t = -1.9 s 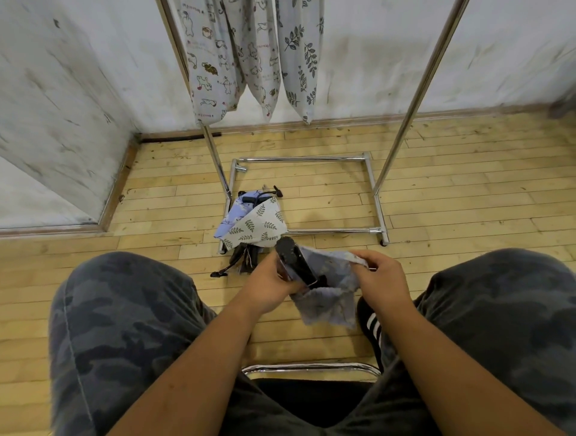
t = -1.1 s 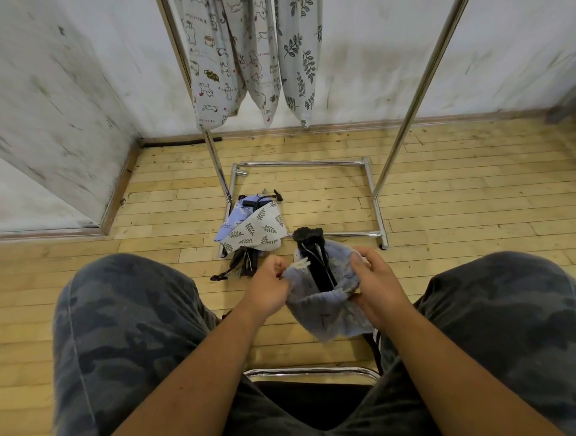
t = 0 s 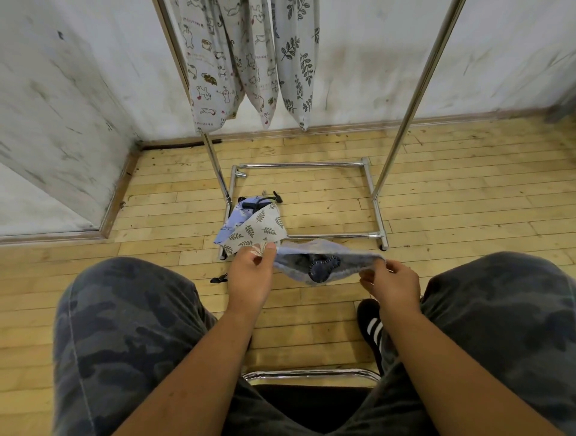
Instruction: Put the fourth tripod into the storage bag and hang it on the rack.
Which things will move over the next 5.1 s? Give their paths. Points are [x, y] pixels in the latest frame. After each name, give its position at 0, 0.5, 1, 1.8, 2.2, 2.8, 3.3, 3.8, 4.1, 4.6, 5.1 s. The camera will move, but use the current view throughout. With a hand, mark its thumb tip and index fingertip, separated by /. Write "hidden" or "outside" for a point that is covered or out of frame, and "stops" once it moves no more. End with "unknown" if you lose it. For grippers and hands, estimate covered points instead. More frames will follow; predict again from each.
blue floral drawstring bag: [324, 258] [324, 306] [318, 297] [325, 318] [316, 304] [318, 284] [348, 302] [318, 318] [336, 321] [311, 310] [365, 286]
black pump-like tripod: [321, 268] [300, 271] [305, 270] [310, 281] [292, 275] [323, 298] [323, 289] [322, 287] [331, 297] [311, 291] [333, 316]
left hand: [270, 242]/[259, 270] [291, 250]/[297, 251] [294, 257]/[291, 264] [293, 263]/[300, 276] [282, 258]/[285, 271] [324, 292]/[311, 298] [315, 283]/[296, 309] [317, 283]/[310, 295] [319, 276]/[319, 293] [309, 269]/[295, 272] [327, 295]/[334, 287]
right hand: [377, 256]/[373, 261] [342, 270]/[335, 261] [341, 271]/[332, 264] [337, 276]/[333, 271] [331, 277]/[325, 265] [328, 276]/[317, 270] [361, 243]/[354, 236] [321, 290]/[324, 288] [326, 299]/[347, 314] [337, 265]/[325, 265] [308, 264]/[303, 270]

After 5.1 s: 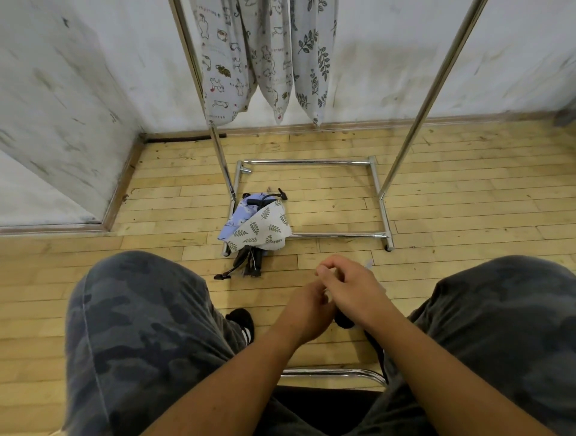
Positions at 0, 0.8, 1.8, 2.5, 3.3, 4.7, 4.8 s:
blue floral drawstring bag: [378, 289] [342, 324] [334, 305] [322, 263] [320, 43] [349, 57] [349, 57]
black pump-like tripod: [344, 319] hidden [342, 279] [351, 167] outside hidden hidden
left hand: [338, 297]/[345, 289] [329, 309]/[326, 307] [337, 249]/[344, 237] [337, 193]/[343, 149] outside [279, 149]/[279, 147] [268, 173]/[269, 172]
right hand: [320, 266]/[315, 271] [305, 267]/[307, 265] [340, 279]/[336, 269] [348, 163]/[324, 147] outside [319, 121]/[328, 126] [315, 152]/[322, 152]

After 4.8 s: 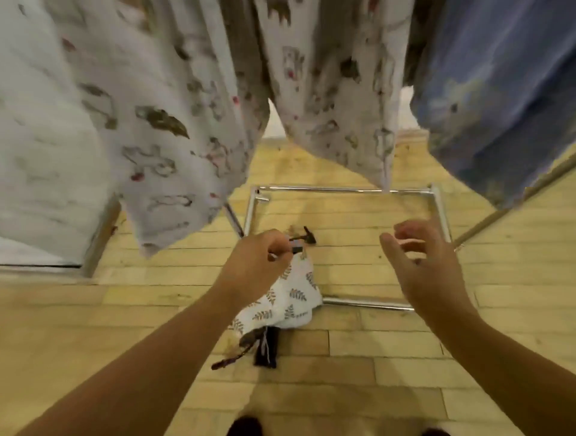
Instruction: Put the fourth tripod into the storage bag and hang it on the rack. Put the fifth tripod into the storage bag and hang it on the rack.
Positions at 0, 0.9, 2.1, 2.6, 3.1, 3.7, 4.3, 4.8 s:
white leaf-print drawstring bag: [286, 298] [346, 294] [391, 336] [423, 337] [390, 358] [391, 351] [396, 344] [387, 346]
left hand: [290, 253]/[292, 254] [356, 297]/[355, 302] [364, 316]/[366, 316] [388, 320]/[387, 326] [369, 321]/[364, 323] [347, 340]/[357, 321] [368, 312]/[365, 327] [358, 309]/[354, 311]
right hand: [381, 235]/[390, 227] [386, 373]/[394, 345] [441, 338]/[432, 348] unknown

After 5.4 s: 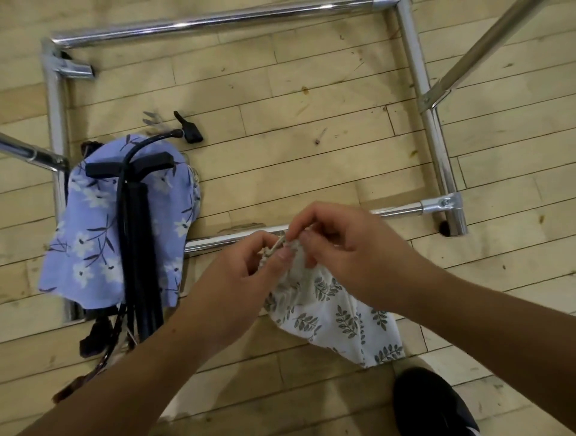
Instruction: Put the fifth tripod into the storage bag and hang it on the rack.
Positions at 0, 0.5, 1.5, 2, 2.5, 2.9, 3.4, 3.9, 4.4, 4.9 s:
white leaf-print drawstring bag: [328, 310] [313, 298] [309, 290] [320, 294] [321, 297] [301, 281] [267, 258] hidden hidden hidden
black pump-like tripod: [140, 256] [136, 244] [233, 273] [377, 258] [351, 284] [324, 270] [419, 296] hidden hidden hidden
left hand: [287, 248]/[296, 257] [180, 223]/[161, 210] [236, 210]/[223, 196] [291, 235]/[286, 222] [260, 248]/[273, 216] [250, 230]/[267, 183] [221, 170]/[249, 107] unknown
right hand: [303, 234]/[290, 240] [291, 328]/[264, 259] [275, 307]/[277, 214] [345, 258]/[326, 200] [364, 307]/[340, 275] [338, 287]/[329, 262] [357, 302]/[326, 257] unknown

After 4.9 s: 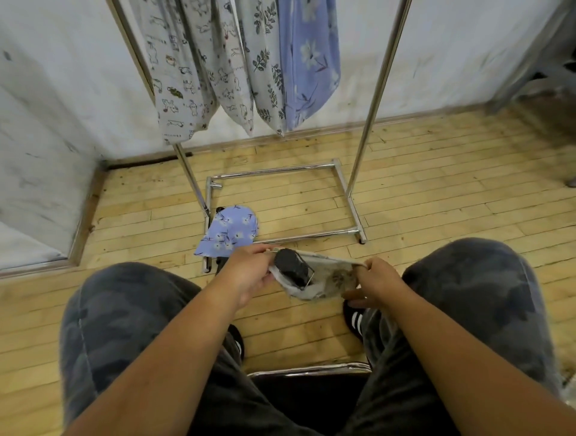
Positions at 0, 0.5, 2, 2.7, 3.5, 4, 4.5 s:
white leaf-print drawstring bag: [321, 277] [309, 281] [332, 263] [318, 291] [277, 241] [303, 275] [301, 271]
black pump-like tripod: [293, 268] [282, 247] [318, 283] [314, 265] [322, 254] [329, 247] [314, 249]
left hand: [274, 258]/[283, 252] [268, 246]/[271, 240] [328, 297]/[322, 245] [320, 254]/[302, 260] unknown
right hand: [353, 269]/[355, 271] [365, 259]/[365, 246] [344, 236]/[345, 232] [328, 233]/[321, 241] [288, 227]/[286, 225] [311, 245]/[299, 231] [291, 247]/[289, 235]

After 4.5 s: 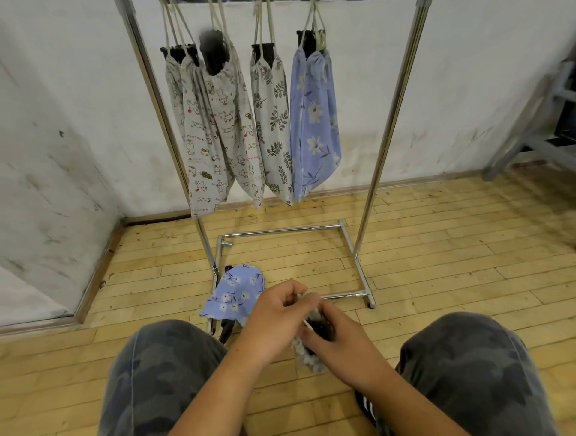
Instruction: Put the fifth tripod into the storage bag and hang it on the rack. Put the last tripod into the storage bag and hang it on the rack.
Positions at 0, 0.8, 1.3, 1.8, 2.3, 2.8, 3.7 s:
white leaf-print drawstring bag: [309, 352] [311, 372] [329, 303] [363, 202] [379, 86] [353, 69] hidden
black pump-like tripod: [321, 327] [319, 347] [340, 275] [359, 168] [359, 37] [356, 61] hidden
left hand: [317, 294]/[314, 309] [318, 316]/[311, 346] [334, 262]/[337, 269] [351, 96]/[357, 105] outside [331, 71]/[332, 69] [241, 301]/[234, 288]
right hand: [299, 325]/[298, 312] [301, 349]/[302, 334] [322, 277]/[325, 279] [350, 117]/[350, 141] outside [339, 78]/[339, 76] [295, 287]/[294, 286]

